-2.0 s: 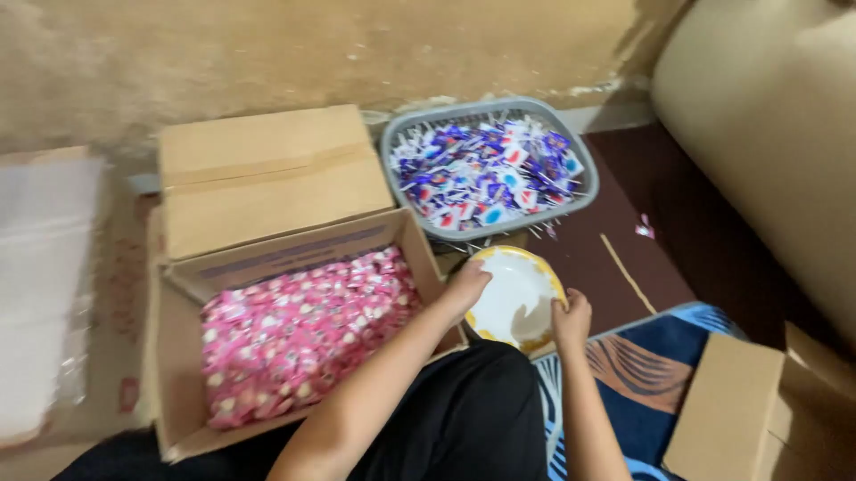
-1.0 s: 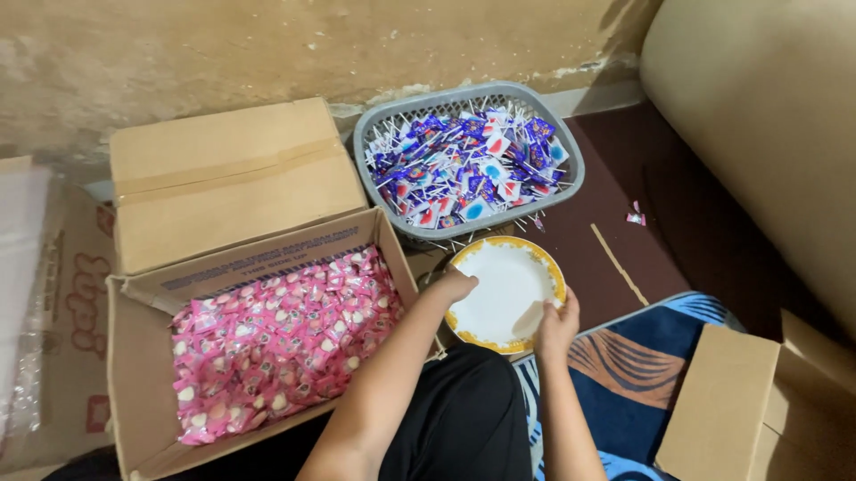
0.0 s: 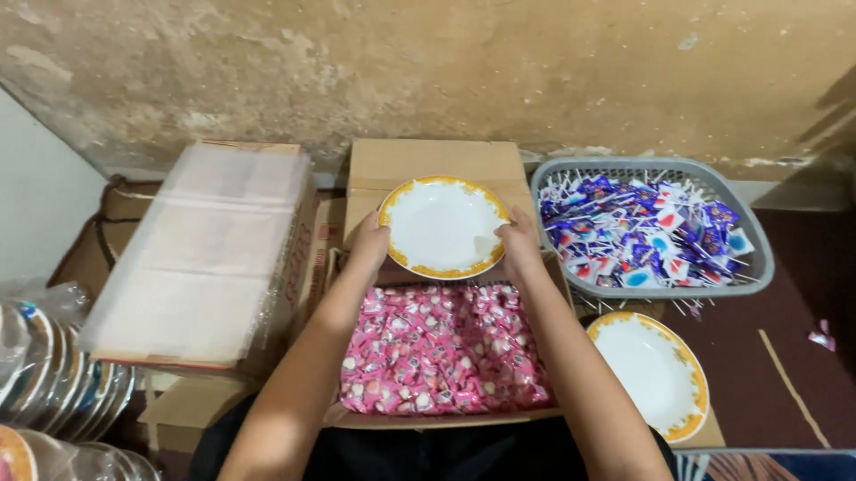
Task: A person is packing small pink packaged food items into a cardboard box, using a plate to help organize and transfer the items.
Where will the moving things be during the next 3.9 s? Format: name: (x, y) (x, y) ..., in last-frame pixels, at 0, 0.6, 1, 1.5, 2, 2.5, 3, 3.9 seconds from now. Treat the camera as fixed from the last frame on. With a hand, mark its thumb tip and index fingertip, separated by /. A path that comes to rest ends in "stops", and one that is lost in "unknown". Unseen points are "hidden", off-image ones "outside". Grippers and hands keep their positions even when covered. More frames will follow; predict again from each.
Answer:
white plate with yellow rim: (444, 228) (445, 224) (445, 224) (445, 224) (445, 224) (445, 224) (453, 222) (468, 369)
clear plastic bag: (203, 251) (203, 251) (218, 248) (206, 253) (318, 225) (428, 195) (428, 226) (423, 224)
left hand: (396, 230)/(385, 211) (250, 353)/(235, 310) (237, 353)/(237, 336) (242, 343)/(236, 333) (307, 300)/(308, 296) (372, 285)/(379, 277) (386, 288)/(383, 280) (381, 265)/(383, 262)
right hand: (497, 231)/(521, 206) (317, 318)/(300, 294) (270, 337)/(261, 332) (267, 330)/(265, 326) (399, 278)/(392, 277) (483, 279)/(481, 274) (509, 238)/(519, 233) (506, 312)/(494, 283)

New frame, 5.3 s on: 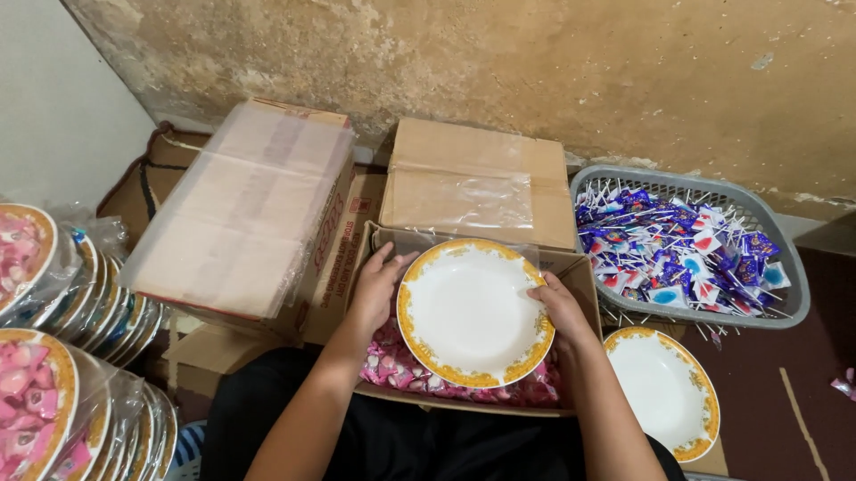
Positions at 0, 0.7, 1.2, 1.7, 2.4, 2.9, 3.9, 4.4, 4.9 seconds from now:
white plate with yellow rim: (475, 313) (474, 218) (473, 214) (472, 230) stops
clear plastic bag: (459, 218) (481, 173) stops
pink wrapped candies: hidden hidden hidden hidden hidden hidden (453, 318) (470, 250) (464, 241)
left hand: (396, 258)/(384, 246) (410, 215)/(396, 198) (427, 239)/(395, 214) (427, 239)/(404, 214) (422, 349)/(424, 323) (430, 306)/(430, 293) (453, 332)/(474, 311) (473, 262)/(499, 251) (448, 351)/(463, 317)
right hand: (531, 294)/(528, 280) (519, 245)/(523, 239) (509, 253)/(516, 241) (515, 268)/(516, 253) (486, 380)/(468, 334) (482, 324)/(474, 316) (488, 356)/(489, 350) (497, 342)/(489, 325) (498, 336)/(485, 322)

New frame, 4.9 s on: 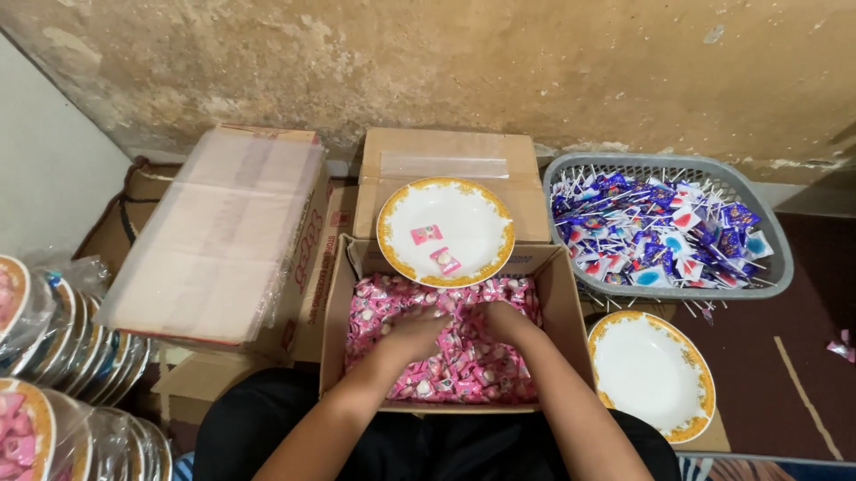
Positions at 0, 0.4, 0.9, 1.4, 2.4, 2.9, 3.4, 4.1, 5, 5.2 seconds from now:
pink wrapped candies: hidden (469, 317) (481, 258) (466, 259) (466, 259) (466, 259) (466, 259) (466, 259) hidden hidden
pink wrapped candies: hidden hidden hidden hidden (465, 307) (421, 255) stops
pink wrapped candies: hidden hidden hidden hidden hidden hidden hidden (462, 324) (487, 248) (487, 248)
left hand: (437, 355)/(450, 320) (427, 355)/(430, 348) (427, 349)/(437, 335) (429, 337)/(435, 321) (464, 326)/(478, 318) (420, 276)/(421, 255) (461, 332)/(467, 327) (415, 336)/(417, 325) (404, 323)/(408, 318) (405, 322)/(409, 316)
right hand: (486, 335)/(473, 322) (476, 328)/(469, 320) (489, 271)/(480, 253) (494, 310)/(487, 304) (475, 331)/(474, 318) (481, 322)/(480, 305) (481, 318)/(475, 309) (464, 334)/(455, 320) (516, 279)/(507, 279) (482, 318)/(483, 302)

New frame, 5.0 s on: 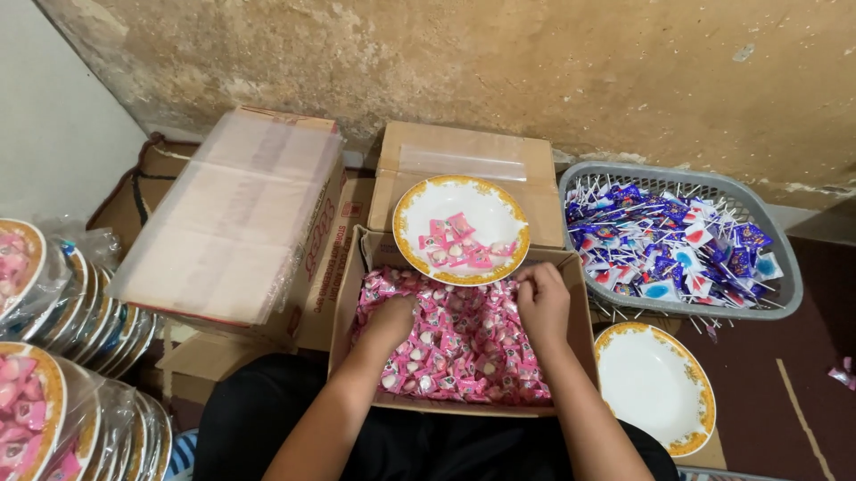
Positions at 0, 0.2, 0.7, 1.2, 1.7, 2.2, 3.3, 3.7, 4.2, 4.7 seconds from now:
pink wrapped candies: hidden hidden hidden hidden hidden hidden hidden (470, 317) (498, 251) (492, 244)
left hand: (409, 319)/(414, 314) (410, 317)/(414, 312) (395, 289)/(402, 281) (455, 262)/(467, 257) (470, 250)/(474, 231) (482, 277)/(472, 246) (471, 330)/(465, 334) (423, 359)/(435, 343) (439, 345)/(441, 345) (451, 325)/(451, 322)
right hand: (526, 282)/(517, 282) (488, 319)/(489, 304) (480, 372)/(469, 360) (483, 347)/(470, 339) (487, 342)/(474, 336) (488, 346)/(472, 337) (474, 342)/(473, 318) (466, 341)/(456, 320) (486, 270)/(503, 228) (472, 275)/(467, 259)

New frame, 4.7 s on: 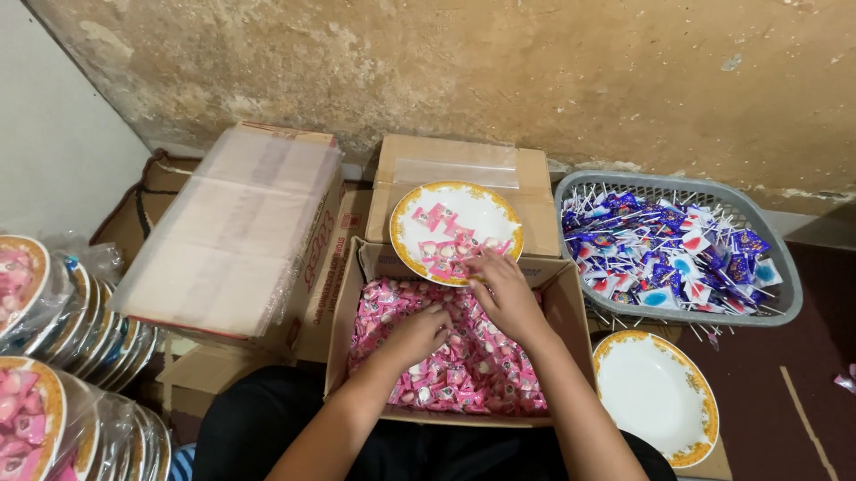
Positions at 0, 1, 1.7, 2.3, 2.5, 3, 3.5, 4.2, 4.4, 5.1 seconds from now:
pink wrapped candies: hidden hidden hidden (398, 291) (380, 278) (406, 267) (428, 253) hidden hidden hidden
pink wrapped candies: hidden hidden hidden hidden hidden hidden hidden (463, 325) (463, 320) (500, 268)
left hand: (447, 335)/(448, 332) (446, 331)/(439, 328) (429, 290)/(431, 287) (397, 277)/(394, 272) (390, 280)/(378, 268) (412, 277)/(414, 263) (442, 312)/(448, 301) (421, 347)/(436, 331) (426, 345)/(436, 326) (430, 339)/(443, 325)
right hand: (467, 285)/(462, 269) (444, 293)/(446, 261) (463, 389)/(446, 354) (481, 378)/(464, 358) (482, 371)/(473, 354) (484, 375)/(474, 357) (487, 355)/(478, 351) (472, 337)/(457, 329) (467, 327)/(454, 312) (513, 263)/(519, 247)

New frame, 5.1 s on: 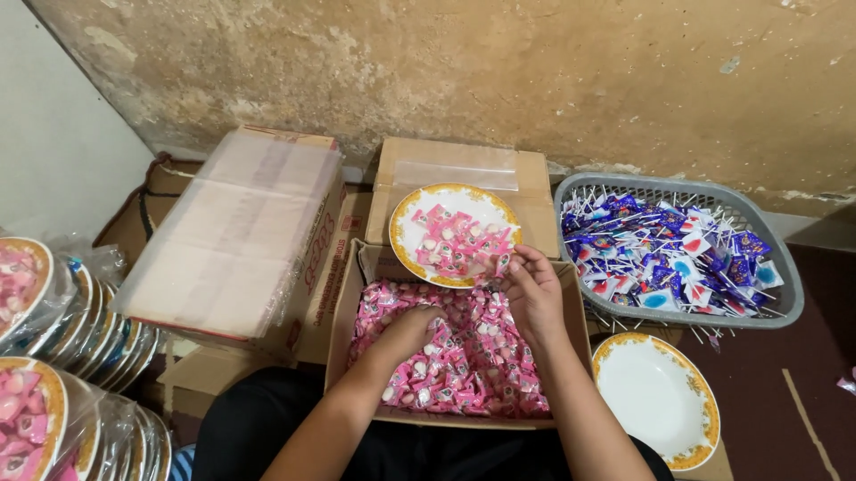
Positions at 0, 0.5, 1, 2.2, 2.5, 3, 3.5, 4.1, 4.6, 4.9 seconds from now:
pink wrapped candies: hidden hidden hidden hidden hidden hidden (470, 329) (497, 281) (494, 267) (482, 257)
left hand: (431, 340)/(444, 326) (432, 338)/(447, 322) (435, 331)/(450, 314) (466, 278)/(470, 270) (487, 283)/(470, 256) (436, 363)/(443, 333) (437, 347)/(438, 336) (434, 313)/(431, 300) (435, 324)/(434, 307) (432, 325)/(434, 307)
right hand: (513, 263)/(519, 247) (521, 262)/(523, 244) (496, 324)/(491, 316) (496, 366)/(489, 360) (495, 365)/(486, 360) (496, 354)/(481, 350) (481, 339)/(467, 336) (497, 294)/(493, 275) (502, 278)/(504, 258) (462, 300)/(461, 275)

